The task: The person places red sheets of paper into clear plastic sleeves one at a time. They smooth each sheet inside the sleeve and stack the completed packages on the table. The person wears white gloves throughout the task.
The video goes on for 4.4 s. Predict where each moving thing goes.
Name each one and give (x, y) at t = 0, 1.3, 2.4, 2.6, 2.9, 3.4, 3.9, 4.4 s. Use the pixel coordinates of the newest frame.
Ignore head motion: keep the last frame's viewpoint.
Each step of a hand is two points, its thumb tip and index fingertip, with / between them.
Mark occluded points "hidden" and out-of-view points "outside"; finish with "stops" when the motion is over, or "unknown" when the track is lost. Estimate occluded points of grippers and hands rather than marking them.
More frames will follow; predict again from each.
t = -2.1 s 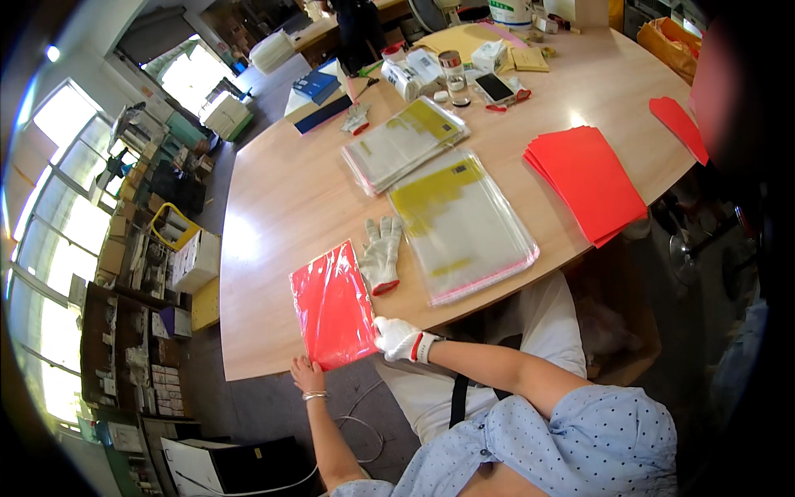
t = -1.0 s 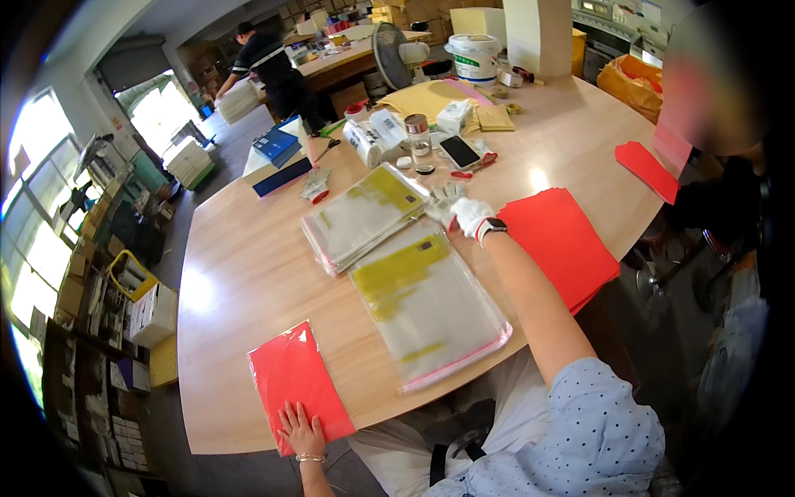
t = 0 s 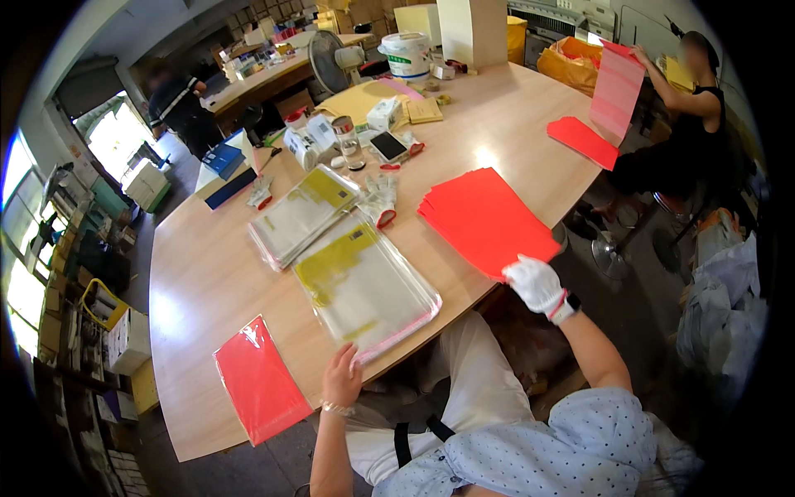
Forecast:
red paper sheet: (496, 222) (440, 347) (455, 330) (457, 332) (460, 333) (449, 358) (394, 315) (386, 308)
clear plastic sleeve with yellow print: (365, 287) (358, 279) (358, 278) (358, 279) (359, 284) (368, 291) (398, 312) (384, 309)
left hand: (355, 363)/(353, 350) (351, 330)/(342, 327) (377, 324)/(385, 322) (378, 327)/(387, 327) (379, 339)/(387, 337) (429, 339)/(424, 333) (442, 365)/(443, 361) (404, 383)/(404, 370)
right hand: (511, 283)/(509, 274) (510, 357)/(500, 351) (520, 344)/(512, 341) (524, 343)/(518, 341) (528, 344)/(521, 340) (518, 375)/(512, 380) (455, 349)/(444, 353) (436, 369)/(434, 370)

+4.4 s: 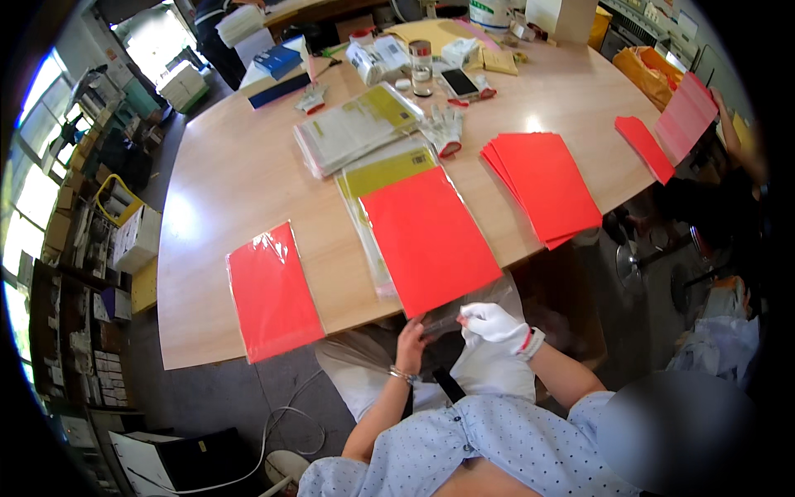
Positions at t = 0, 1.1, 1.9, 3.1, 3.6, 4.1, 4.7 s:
red paper sheet: (427, 240) (425, 247) (423, 245) (270, 291) stops
clear plastic sleeve with yellow print: (427, 240) (425, 247) (423, 245) (270, 291) stops
red paper sheet: (548, 185) (548, 185) (548, 185) (548, 185) (553, 184) (555, 219) (555, 203)
left hand: (424, 325)/(425, 310) (401, 332)/(417, 330) (393, 313)/(389, 320) (246, 349)/(230, 342) (394, 285)/(397, 272) (402, 268)/(401, 257) (409, 263)/(406, 258)
right hand: (464, 317)/(462, 318) (633, 284)/(633, 286) (493, 278)/(502, 281) (388, 338)/(388, 334) (549, 236)/(549, 230) (583, 272)/(575, 279) (588, 249)/(584, 248)

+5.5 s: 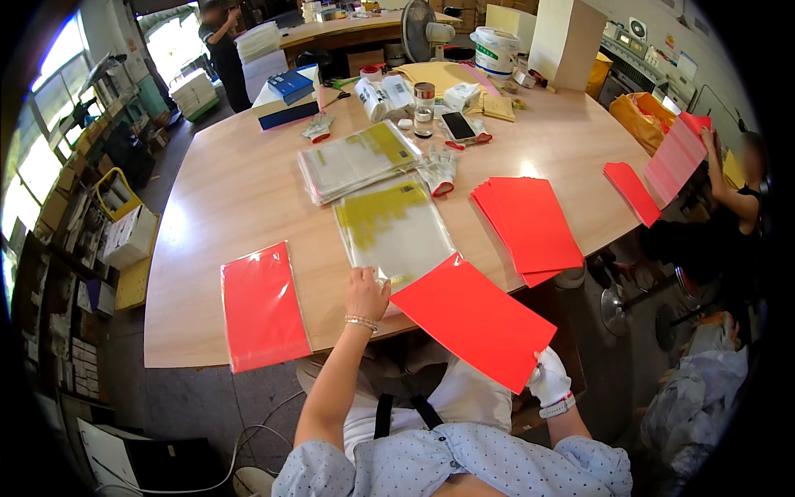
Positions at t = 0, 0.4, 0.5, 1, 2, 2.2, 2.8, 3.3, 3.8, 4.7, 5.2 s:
red paper sheet: (473, 319) (479, 319) (477, 321) (436, 291) (418, 276) (420, 276) (417, 277) (391, 286) (264, 299) stops
clear plastic sleeve with yellow print: (395, 236) (398, 240) (403, 241) (436, 286) (418, 276) (420, 276) (417, 277) (391, 286) (264, 299) stops
red paper sheet: (535, 225) (535, 225) (535, 225) (535, 225) (535, 225) (535, 225) (535, 225) (535, 225) (535, 225) (536, 226) (543, 252)
left hand: (384, 280)/(378, 273) (398, 293)/(400, 285) (417, 308)/(413, 292) (454, 351)/(451, 342) (392, 351)/(413, 357) (388, 357)/(385, 352) (387, 339)/(381, 343) (353, 346)/(347, 336) (246, 349)/(229, 328) (368, 315)/(368, 298) (386, 282)/(384, 281)
right hand: (537, 348)/(529, 342) (537, 355)/(529, 347) (533, 359)/(526, 353) (475, 342)/(468, 340) (604, 296)/(604, 298) (545, 344)/(546, 336) (481, 310)/(487, 313) (450, 329)/(444, 330) (304, 345)/(312, 345) (536, 268)/(537, 266) (569, 293)/(560, 299)

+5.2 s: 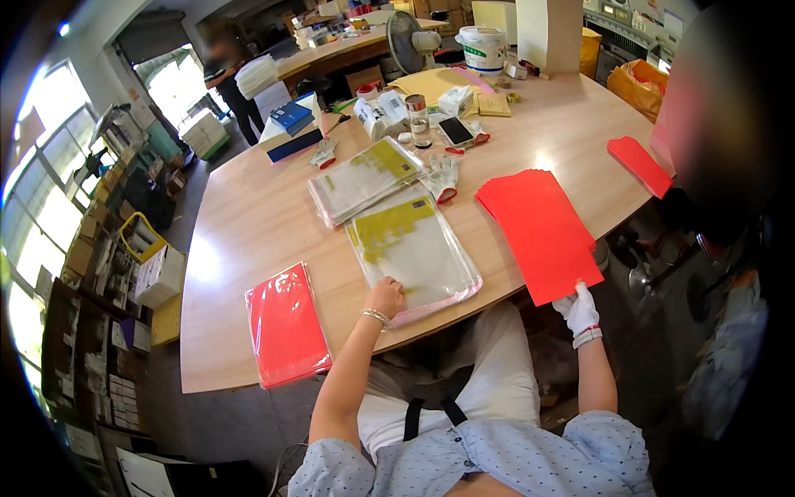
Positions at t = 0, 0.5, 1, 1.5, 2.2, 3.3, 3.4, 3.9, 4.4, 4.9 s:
red paper sheet: (549, 241) (474, 345) (474, 327) (471, 322) (431, 279) (433, 285) (426, 284) (426, 283) (427, 288) (280, 327)
clear plastic sleeve with yellow print: (411, 252) (407, 249) (400, 249) (400, 250) (433, 279) (433, 285) (426, 284) (426, 283) (427, 288) (280, 327)
left hand: (399, 292)/(397, 292) (394, 291)/(396, 286) (386, 286)/(390, 290) (405, 309)/(379, 290) (468, 349)/(467, 342) (408, 360)/(417, 359) (398, 365)/(392, 357) (403, 348)/(397, 351) (398, 344)/(392, 337) (258, 381)/(245, 367)
right hand: (579, 278)/(571, 286) (540, 355)/(529, 346) (531, 359)/(525, 358) (526, 353)/(518, 353) (478, 322)/(465, 324) (584, 358)/(584, 355) (549, 351)/(548, 344) (494, 307)/(498, 309) (489, 317)/(487, 322) (320, 357)/(325, 357)

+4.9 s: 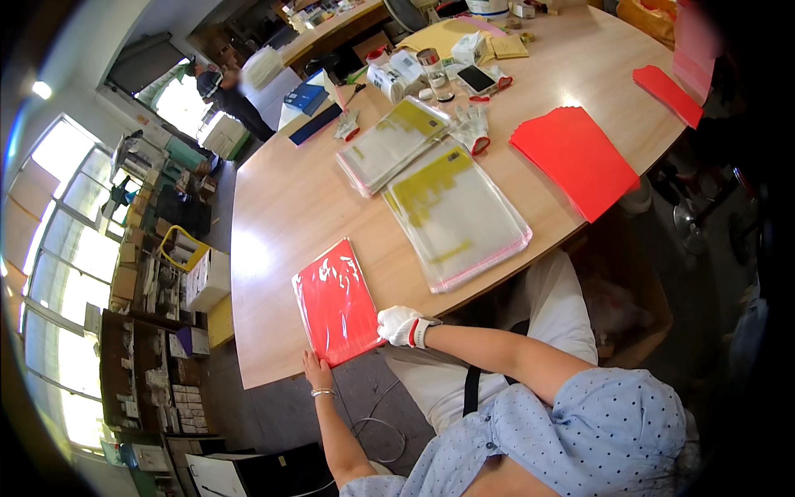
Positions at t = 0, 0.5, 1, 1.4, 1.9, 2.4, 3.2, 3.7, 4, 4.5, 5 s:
red paper sheet: (579, 160) (579, 160) (579, 160) (579, 160) (583, 152) (588, 153) (542, 271) (533, 284) (494, 232) (487, 229) (487, 229)
clear plastic sleeve with yellow print: (456, 214) (456, 214) (456, 214) (456, 214) (461, 211) (461, 214) (449, 201) (459, 213) (496, 232) (486, 228) (486, 228)
left hand: (321, 360)/(307, 349) (348, 329)/(330, 317) (456, 271)/(455, 257) (464, 265)/(463, 243) (464, 266)/(461, 246) (470, 257)/(469, 251) (451, 251)/(454, 248) (529, 293)/(527, 273) (532, 307)/(532, 300) (536, 338)/(538, 338) (523, 330)/(521, 317)
right hand: (380, 329)/(385, 327) (558, 257)/(554, 254) (631, 211)/(627, 213) (631, 211)/(626, 212) (629, 190)/(619, 188) (622, 181)/(620, 182) (601, 300)/(594, 298) (591, 322)/(586, 326) (544, 272)/(525, 274) (573, 278)/(548, 269) (511, 314)/(486, 305)

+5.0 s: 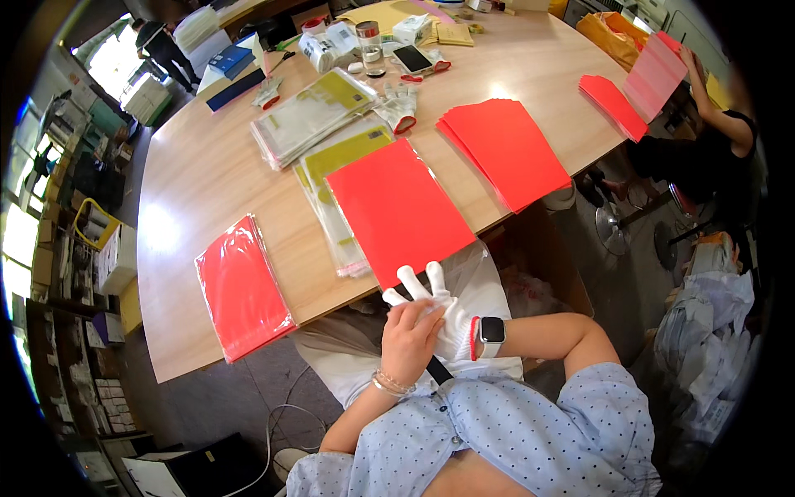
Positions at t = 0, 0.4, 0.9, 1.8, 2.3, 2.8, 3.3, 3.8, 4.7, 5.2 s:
red paper sheet: (399, 211) (399, 211) (399, 211) (399, 211) (405, 218) (383, 235) (241, 283) (246, 282) (241, 287) (241, 287)
clear plastic sleeve with yellow print: (399, 211) (399, 211) (400, 213) (397, 220) (397, 222) (382, 237) (241, 283) (246, 282) (241, 287) (241, 287)
red paper sheet: (509, 153) (509, 153) (509, 153) (509, 153) (509, 153) (509, 153) (509, 153) (509, 153) (514, 182) (454, 297)
left hand: (440, 324)/(438, 310) (438, 322)/(438, 322) (372, 308)/(376, 301) (369, 314)/(357, 299) (373, 295)/(370, 300) (353, 302)/(342, 290) (228, 343)/(209, 328) (237, 320)/(220, 310) (361, 243)/(360, 236) (355, 225)/(356, 222)
right hand: (425, 304)/(398, 295) (409, 336)/(395, 327) (436, 306)/(436, 302) (521, 279)/(519, 267) (477, 247)/(479, 249) (454, 267)/(450, 269) (294, 317)/(298, 317) (499, 220)/(502, 204) (561, 215)/(547, 222) (534, 299)/(521, 290)

